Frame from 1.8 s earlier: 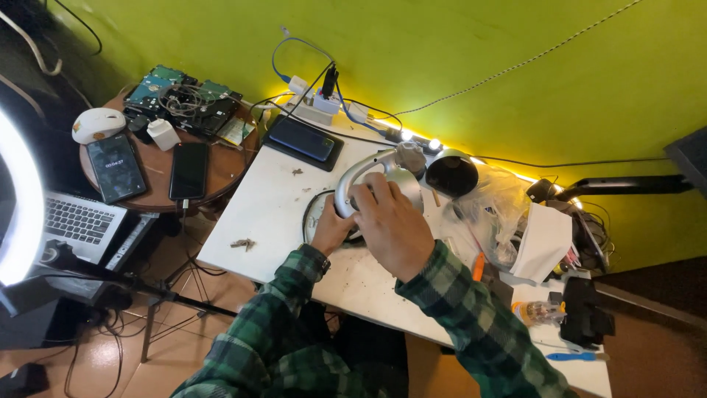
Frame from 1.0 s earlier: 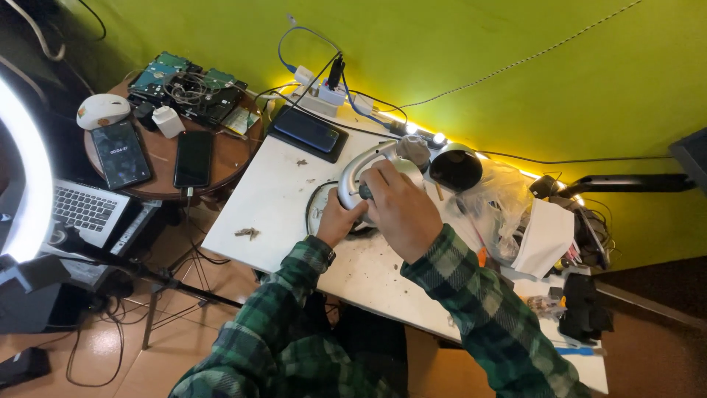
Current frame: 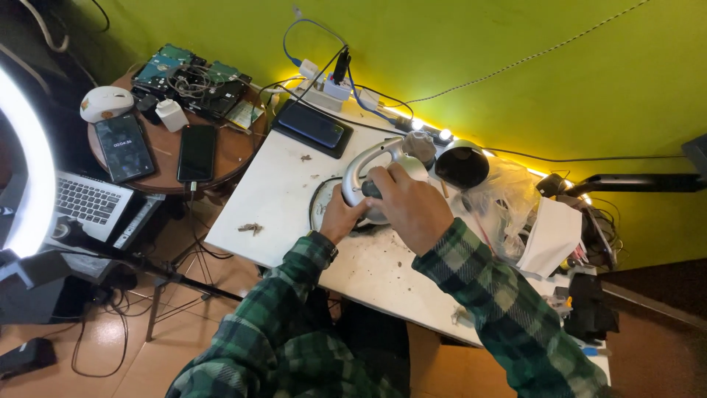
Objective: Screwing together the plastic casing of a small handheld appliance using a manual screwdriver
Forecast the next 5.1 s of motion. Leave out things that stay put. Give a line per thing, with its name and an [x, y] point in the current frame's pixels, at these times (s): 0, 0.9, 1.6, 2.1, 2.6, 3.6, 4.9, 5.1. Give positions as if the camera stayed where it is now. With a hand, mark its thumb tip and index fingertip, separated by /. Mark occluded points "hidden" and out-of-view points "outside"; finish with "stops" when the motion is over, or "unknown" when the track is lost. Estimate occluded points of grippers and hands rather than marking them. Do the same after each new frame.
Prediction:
silver handheld vacuum cleaner: [387, 180] [400, 199] [403, 199] [400, 200] [387, 191] [383, 185] stops
screwdriver with dark green handle: [370, 189] [475, 179] [462, 189] [461, 184] [466, 184] [530, 234] [490, 163] [488, 157]
small metal screw: hidden hidden hidden hidden hidden hidden [401, 191] [416, 176]
left hand: [373, 194]/[347, 185] [396, 175]/[383, 155] [405, 167]/[386, 167] [402, 167]/[389, 156] [374, 162]/[365, 157] [425, 264]/[424, 262] [401, 196]/[401, 183] [370, 163]/[361, 149]
right hand: [370, 202]/[374, 178] [486, 188]/[509, 173] [468, 206]/[481, 189] [467, 200]/[482, 183] [476, 183]/[506, 177] [549, 215]/[574, 204] [506, 159]/[549, 121] [505, 150]/[552, 116]

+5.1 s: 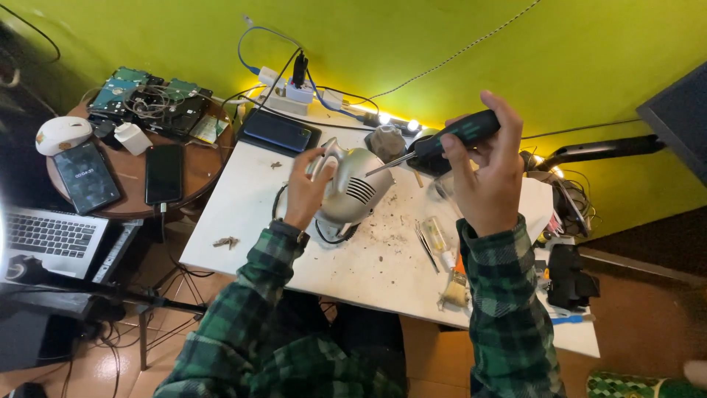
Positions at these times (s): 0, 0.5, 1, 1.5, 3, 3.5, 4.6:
silver handheld vacuum cleaner: [351, 186] [352, 189] [348, 194] [347, 199] [342, 207] stops
screwdriver with dark green handle: [435, 146] [400, 130] [345, 145] [335, 149] [316, 165] [312, 173] [320, 157]
small metal screw: [369, 174] [341, 156] hidden hidden hidden hidden hidden
left hand: [334, 164]/[325, 151] [321, 169]/[323, 174] [317, 181]/[322, 198] [316, 185]/[321, 201] stops
right hand: [450, 138]/[489, 99] [412, 123]/[445, 86] [353, 137]/[371, 101] [339, 144]/[352, 109] [323, 175]/[310, 141] [307, 188]/[302, 156] [302, 159]/[311, 138]

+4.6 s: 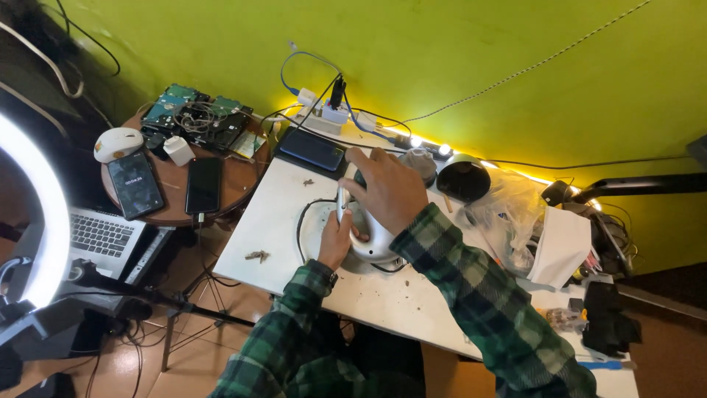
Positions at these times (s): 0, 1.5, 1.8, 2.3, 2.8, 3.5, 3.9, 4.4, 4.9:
screwdriver with dark green handle: [359, 180] [357, 188] [349, 195] [352, 193] [355, 193] [360, 190] [360, 184] [361, 187] [355, 190]
right hand: [342, 182]/[351, 162] [342, 192]/[362, 176] [351, 209]/[344, 185] [351, 204]/[348, 184] [354, 203]/[352, 180] [354, 198]/[361, 168] [344, 186]/[369, 173] [354, 179]/[372, 166] [354, 207]/[353, 172]

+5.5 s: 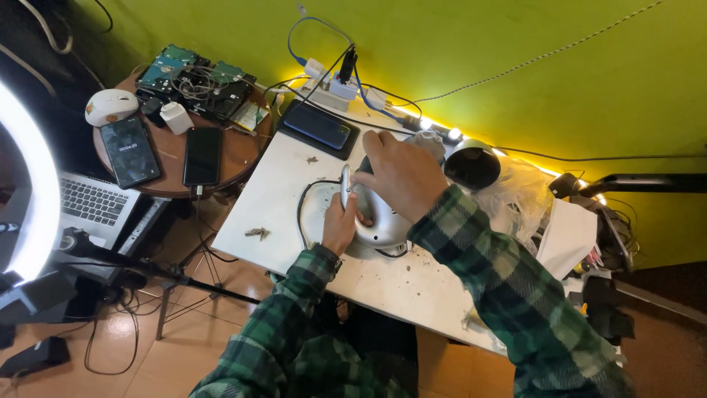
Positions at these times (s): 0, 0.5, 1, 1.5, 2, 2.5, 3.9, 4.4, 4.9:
silver handheld vacuum cleaner: [379, 211] [377, 211] [380, 212] [381, 211] [378, 213] [382, 213] [389, 211] [401, 223] [404, 229]
screwdriver with dark green handle: [365, 169] [363, 166] [362, 168] [361, 173] [364, 167] [365, 174] [457, 258] [455, 263] [461, 267]
left hand: [352, 193]/[356, 202] [353, 192]/[357, 203] [351, 192]/[356, 203] [353, 193]/[356, 203] [351, 192]/[356, 202] [351, 194]/[354, 203] [356, 195]/[354, 196] [360, 207]/[354, 201] [359, 226]/[352, 216]
right hand: [355, 179]/[371, 153] [356, 173]/[370, 152] [348, 178]/[364, 154] [362, 181]/[359, 155] [349, 173]/[359, 150] [359, 190]/[362, 157] [432, 212]/[440, 199] [426, 246]/[443, 189] [439, 241]/[440, 200]

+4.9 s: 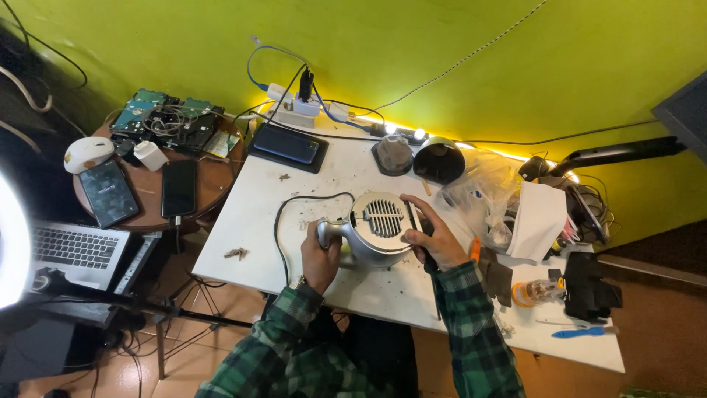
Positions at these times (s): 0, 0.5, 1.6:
silver handheld vacuum cleaner: [374, 229] [360, 216] [380, 204]
screwdriver with dark green handle: [429, 256] [412, 263] [407, 240]
left hand: [334, 233]/[327, 224] [326, 206]/[323, 210] [361, 223]/[371, 212]
right hand: [402, 234]/[402, 197] [380, 256]/[387, 226] [380, 240]/[415, 210]

